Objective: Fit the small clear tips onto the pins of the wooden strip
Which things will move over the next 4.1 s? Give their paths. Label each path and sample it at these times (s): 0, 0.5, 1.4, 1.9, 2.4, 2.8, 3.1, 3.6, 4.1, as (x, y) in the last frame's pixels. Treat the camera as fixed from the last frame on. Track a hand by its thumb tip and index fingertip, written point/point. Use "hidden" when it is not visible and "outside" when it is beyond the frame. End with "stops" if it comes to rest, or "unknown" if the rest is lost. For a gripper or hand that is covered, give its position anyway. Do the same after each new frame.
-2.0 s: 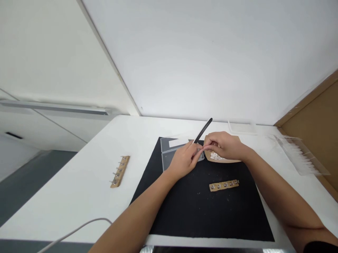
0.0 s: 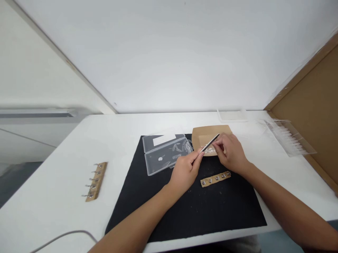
small clear nail tip: (213, 143) (213, 139) (211, 139) (212, 139) (209, 144) (206, 148) stops

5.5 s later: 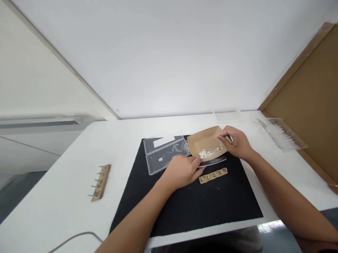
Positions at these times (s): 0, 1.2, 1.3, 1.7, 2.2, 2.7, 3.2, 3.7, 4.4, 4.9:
black nail file: (208, 164) (206, 147) (205, 144) (204, 145) (206, 145) (205, 144) (204, 145) (204, 144) (200, 142) (183, 142)
left hand: (202, 167)/(197, 164) (201, 155)/(200, 155) (201, 154)/(199, 155) (201, 154)/(199, 156) (202, 155)/(201, 158) (201, 154)/(201, 155) (202, 154)/(202, 156) (201, 153)/(201, 154) (197, 151)/(196, 149) (179, 144)/(178, 148)
right hand: (219, 136)/(221, 139) (211, 142)/(216, 150) (213, 139)/(218, 147) (210, 141)/(215, 148) (210, 142)/(215, 149) (209, 141)/(214, 148) (210, 140)/(211, 147) (209, 141)/(213, 148) (211, 140)/(215, 146) (210, 145)/(219, 151)

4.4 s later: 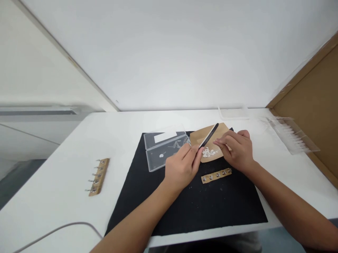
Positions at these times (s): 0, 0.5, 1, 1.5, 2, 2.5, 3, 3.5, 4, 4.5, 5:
black nail file: (206, 140) (186, 139) (181, 136) (173, 140) (171, 143) stops
small clear nail tip: (213, 143) (213, 145) (212, 151) (208, 154) (209, 157) (209, 159) (207, 161) (207, 161) (204, 177) stops
left hand: (201, 149)/(199, 147) (182, 141)/(179, 144) (178, 137)/(176, 139) (190, 143)/(192, 143) (206, 155)/(208, 155) (209, 159)/(206, 153) (211, 166)/(206, 161) (210, 166)/(203, 161) (192, 151)/(193, 150) (196, 157)/(196, 155) (197, 158)/(197, 155)
right hand: (216, 139)/(221, 145) (215, 144)/(225, 151) (214, 149)/(219, 154) (213, 153)/(217, 158) (213, 156)/(215, 163) (213, 159)/(216, 166) (207, 159)/(210, 159) (207, 164)/(209, 160) (206, 186)/(207, 176) (204, 181)/(207, 175) (203, 181)/(207, 176)

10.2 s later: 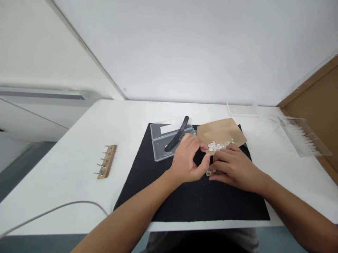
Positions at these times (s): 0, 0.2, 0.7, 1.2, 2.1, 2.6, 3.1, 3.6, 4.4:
left hand: (208, 154)/(208, 153) (208, 154)/(208, 153) (208, 154)/(208, 153) (203, 147)/(203, 149) (187, 140)/(185, 141) (183, 146)/(181, 148) (183, 145)/(183, 147) (182, 145)/(181, 147) (180, 146)/(180, 148)

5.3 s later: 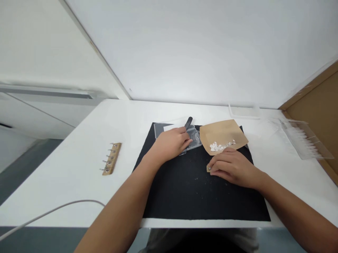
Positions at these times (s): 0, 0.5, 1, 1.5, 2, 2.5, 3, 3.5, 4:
wooden strip with five pins: (209, 169) (212, 169) (216, 169) (215, 169) (215, 169) (214, 169) (217, 170) (224, 172) (224, 172)
left hand: (191, 140)/(185, 143) (194, 143)/(190, 143) (192, 142)/(188, 142) (184, 144)/(182, 145) (183, 144)/(183, 146) (181, 145)/(181, 147) (188, 142)/(188, 144) (214, 151)/(212, 149) (220, 156)/(213, 151)
right hand: (213, 172)/(212, 172) (212, 173)/(213, 172) (212, 172)/(212, 169) (211, 170)/(211, 170) (211, 170)/(210, 170) (210, 170)/(209, 170) (210, 175)/(210, 171) (219, 154)/(221, 150) (216, 156)/(219, 151)

